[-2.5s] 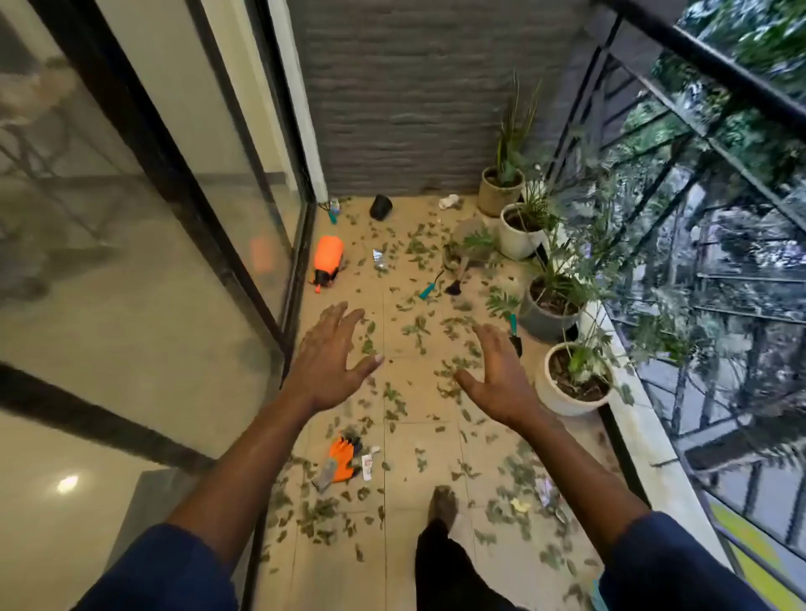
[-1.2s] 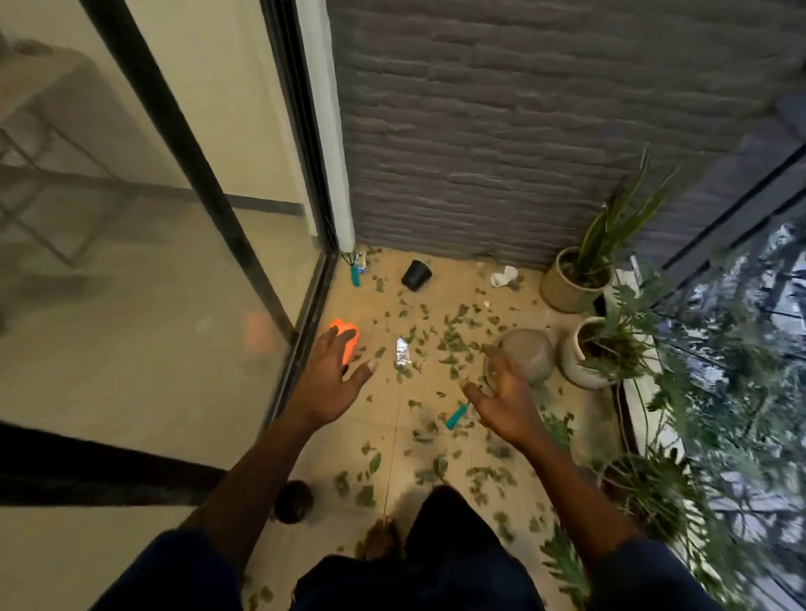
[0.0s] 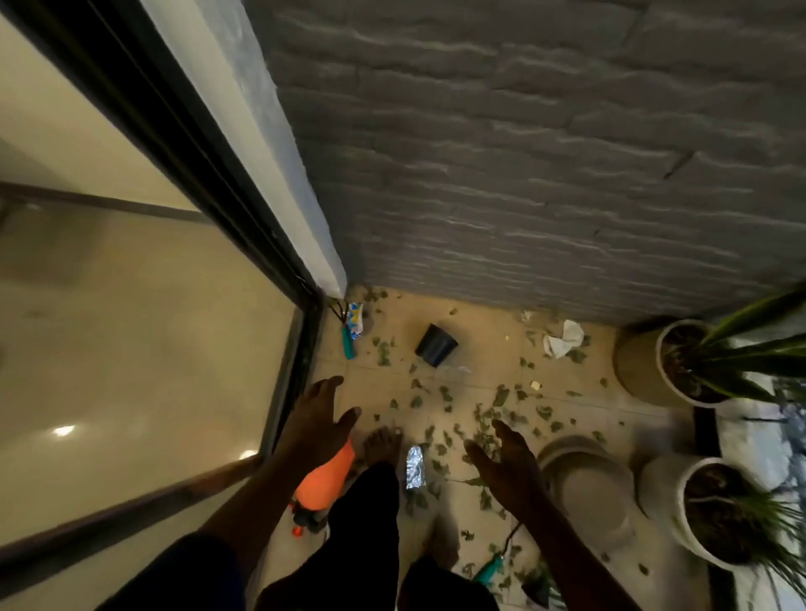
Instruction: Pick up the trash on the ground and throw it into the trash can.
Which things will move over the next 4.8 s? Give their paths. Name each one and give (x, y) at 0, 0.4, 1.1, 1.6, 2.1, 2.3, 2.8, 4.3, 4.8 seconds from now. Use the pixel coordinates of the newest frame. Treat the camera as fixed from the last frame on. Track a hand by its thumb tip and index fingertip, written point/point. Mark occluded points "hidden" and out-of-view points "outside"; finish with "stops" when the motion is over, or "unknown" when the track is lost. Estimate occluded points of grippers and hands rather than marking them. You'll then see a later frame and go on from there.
blue and white snack wrapper: (355, 319) (355, 319) (365, 312) (435, 332) (525, 346) (531, 349) (508, 340) (513, 337) (499, 325)
clear plastic strip: (458, 369) (458, 369) (458, 369) (467, 355) (514, 374) (518, 353) (502, 323) (508, 318) (486, 306)
small yellow scrap: (535, 385) (535, 385) (535, 385) (535, 385) (535, 385) (535, 385) (535, 384) hidden (507, 340)
left hand: (356, 412)/(338, 382) (370, 364)/(351, 345) (380, 326)/(372, 325) (436, 347)/(435, 345) (519, 360)/(522, 342) (518, 356)/(521, 352) (504, 343)/(500, 341) (514, 335)/(513, 334) (501, 323)/(494, 330)
right hand: (467, 444)/(494, 420) (437, 406)/(449, 388) (448, 383)/(449, 370) (473, 369)/(473, 368) (516, 364)/(519, 356) (523, 362)/(533, 360) (535, 383)/(542, 384) (517, 340)/(517, 340) (553, 348)/(561, 344)

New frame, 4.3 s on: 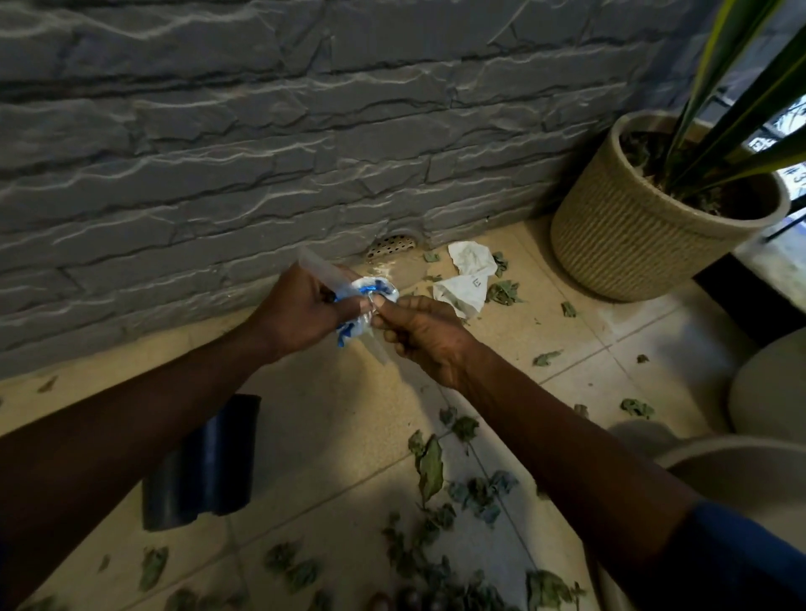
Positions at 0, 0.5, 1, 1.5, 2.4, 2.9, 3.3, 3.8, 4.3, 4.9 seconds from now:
blue and white snack wrapper: (361, 304) (318, 302) (334, 285) (292, 267) (294, 308) (397, 328) (511, 426) hidden outside outside
clear plastic strip: (327, 272) (264, 273) (264, 244) (227, 238) (250, 276) (377, 289) (513, 377) hidden hidden outside
small yellow scrap: hidden (367, 332) (367, 332) (367, 332) (369, 307) hidden hidden hidden hidden hidden
crumpled white tissue: (466, 277) (467, 271) (388, 279) (329, 281) (332, 318) (429, 343) (532, 458) hidden outside outside
left hand: (362, 302)/(359, 301) (323, 295)/(317, 318) (338, 292)/(339, 284) (297, 272)/(287, 265) (300, 308)/(294, 302) (412, 338)/(411, 318) (544, 448)/(529, 429) unknown
right hand: (375, 306)/(378, 312) (458, 296)/(465, 281) (387, 284)/(386, 265) (371, 286)/(363, 286) (374, 312)/(370, 308) (425, 349)/(433, 335) (542, 473)/(522, 434) unknown

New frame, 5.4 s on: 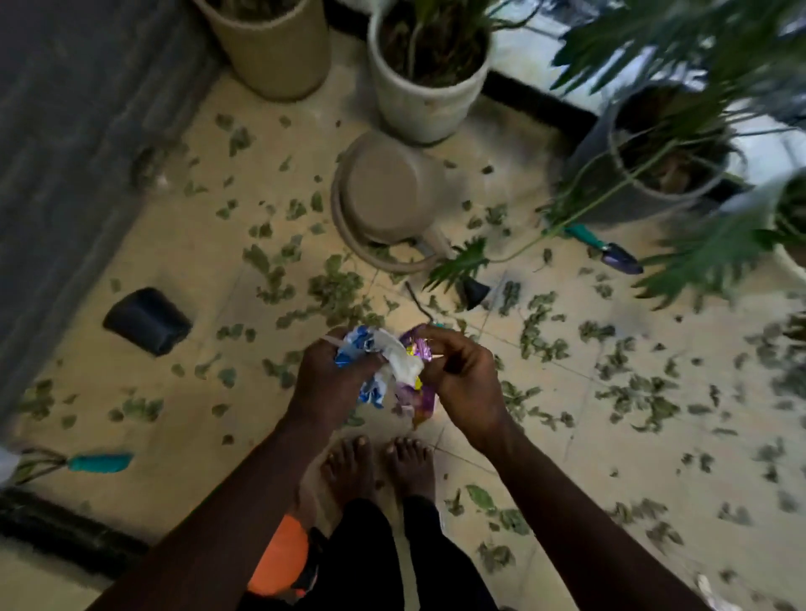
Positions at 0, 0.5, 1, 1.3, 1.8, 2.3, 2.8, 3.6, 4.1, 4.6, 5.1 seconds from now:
blue and white snack wrapper: (359, 355) (534, 375) (634, 488) (714, 527) outside outside (774, 551) outside outside outside outside
clear plastic strip: (335, 341) (527, 362) (637, 465) (709, 532) outside outside (780, 542) outside outside outside outside
crumpled white tissue: (398, 357) (565, 415) (644, 512) (708, 571) outside outside (765, 564) outside outside outside hidden
silver and purple foil wrapper: (417, 382) (528, 437) (592, 538) (630, 565) outside outside (709, 545) outside hidden hidden hidden
white printed paper strip: hidden (720, 606) (720, 606) (720, 606) (720, 606) (720, 606) (720, 605) outside outside outside (797, 350)
left hand: (383, 356)/(373, 361) (553, 390)/(547, 373) (639, 498)/(646, 485) (735, 558)/(749, 528) outside outside (777, 560)/(778, 555) outside outside outside outside
right hand: (428, 368)/(413, 341) (576, 374)/(555, 366) (645, 498)/(659, 489) (694, 528)/(697, 515) outside outside (723, 606)/outside outside outside outside outside

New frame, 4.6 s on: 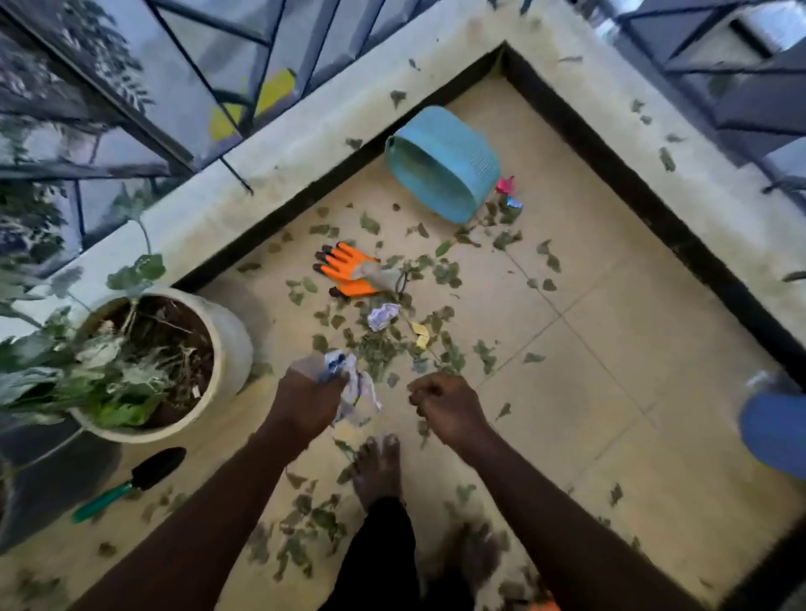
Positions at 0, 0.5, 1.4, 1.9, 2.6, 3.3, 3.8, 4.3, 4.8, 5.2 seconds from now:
blue and white snack wrapper: (335, 370) (372, 344) (316, 403) (333, 368) (478, 240) (483, 245) (472, 247) (524, 132) outside outside
clear plastic strip: (310, 367) (344, 336) (291, 405) (295, 383) (460, 240) (450, 239) (438, 242) (493, 128) outside outside
crumpled white tissue: (349, 387) hidden hidden (356, 384) (492, 259) (500, 254) (489, 254) (549, 155) hidden hidden
silver and purple foil wrapper: hidden hidden (348, 405) (376, 374) (510, 266) (520, 256) (510, 258) (573, 155) outside outside
white printed paper strip: (369, 392) (306, 397) hidden hidden hidden hidden hidden hidden hidden hidden
yellow paper piece: (421, 334) (422, 334) (395, 331) (378, 329) (465, 245) (534, 179) (558, 169) (591, 155) hidden hidden
crumpled lilac paper: (383, 316) (383, 316) (369, 323) (377, 334) (531, 216) (537, 194) (559, 183) (590, 168) hidden hidden
small blue candy wrapper: (513, 203) (513, 203) (513, 203) (513, 203) (513, 203) (524, 178) (547, 163) (579, 144) outside hidden
small pink candy wrapper: (505, 185) (505, 185) (505, 185) (505, 185) (505, 185) (505, 185) (508, 189) (569, 143) hidden hidden
left hand: (340, 375)/(340, 392) (376, 341)/(362, 334) (324, 396)/(296, 414) (350, 367)/(345, 369) (497, 235)/(480, 245) (496, 241)/(487, 246) (486, 242)/(482, 252) (541, 143)/(551, 145) outside outside
right hand: (420, 400)/(403, 398) (423, 348)/(430, 341) (386, 333)/(377, 325) (371, 331)/(386, 331) (529, 209)/(522, 218) (525, 182)/(528, 178) (516, 181)/(512, 179) (577, 149)/(576, 147) outside outside

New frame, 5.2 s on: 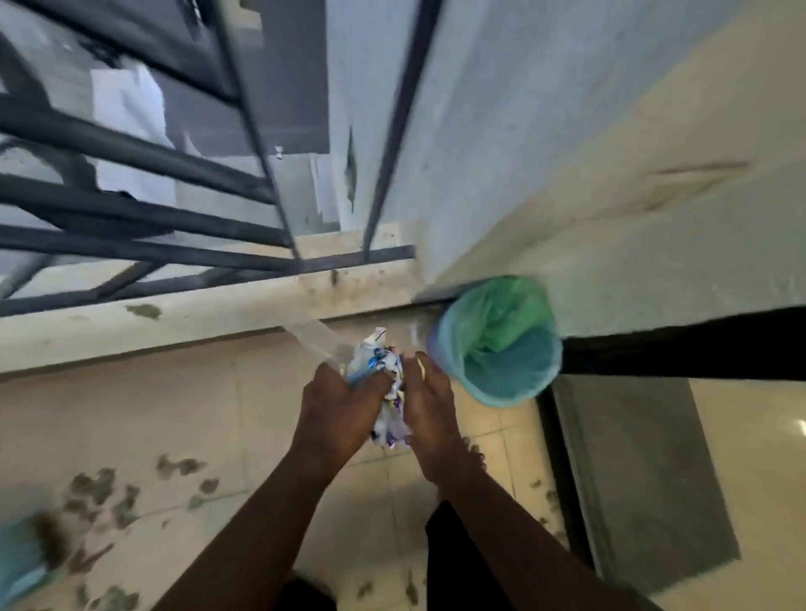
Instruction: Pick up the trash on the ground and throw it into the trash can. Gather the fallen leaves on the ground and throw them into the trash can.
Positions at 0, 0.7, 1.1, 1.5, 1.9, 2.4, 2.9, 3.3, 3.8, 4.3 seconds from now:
blue and white snack wrapper: (370, 359) (481, 355) (496, 365) (496, 365) hidden hidden hidden hidden hidden hidden
clear plastic strip: (320, 343) (453, 333) hidden hidden hidden hidden hidden hidden hidden hidden
silver and purple foil wrapper: (390, 426) (497, 372) hidden hidden hidden hidden hidden hidden hidden hidden
left hand: (392, 368)/(376, 364) (498, 343)/(479, 346) (509, 347)/(482, 339) (595, 398)/(546, 344) unknown
right hand: (401, 357)/(388, 369) (516, 318)/(499, 333) (538, 333)/(531, 334) (616, 372)/(597, 341) unknown

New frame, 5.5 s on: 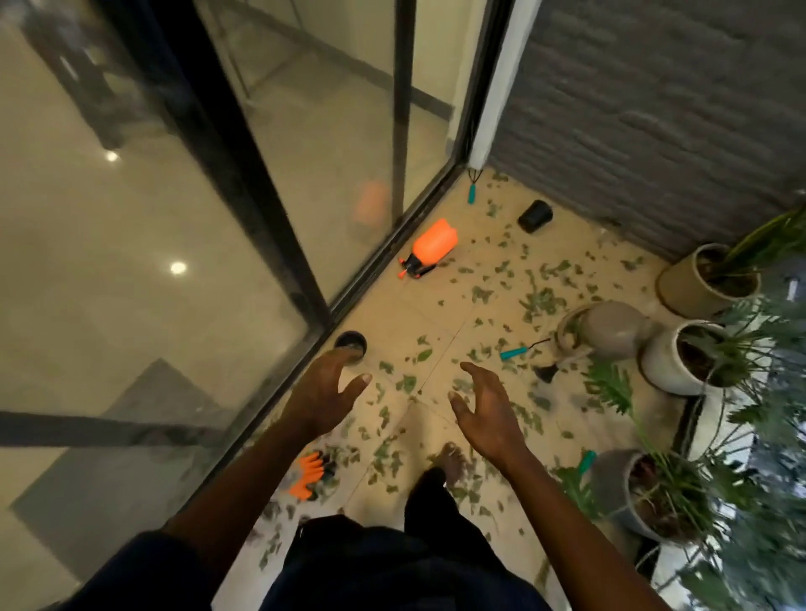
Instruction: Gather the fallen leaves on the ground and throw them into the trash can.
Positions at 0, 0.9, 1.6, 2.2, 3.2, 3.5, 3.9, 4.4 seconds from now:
teal-handled hand rake: (472, 190) (472, 190) (472, 190) (472, 190) (472, 186) (461, 207) (457, 220) (457, 220)
left hand: (369, 375)/(357, 358) (489, 156)/(485, 148) (544, 81)/(530, 83) (510, 129)/(502, 129) (477, 193)/(467, 190) (461, 217)/(455, 210) (478, 199)/(464, 189) (487, 200)/(478, 189)
right hand: (453, 395)/(462, 364) (552, 211)/(560, 202) (598, 125)/(598, 120) (548, 141)/(550, 143) (491, 207)/(495, 198) stops

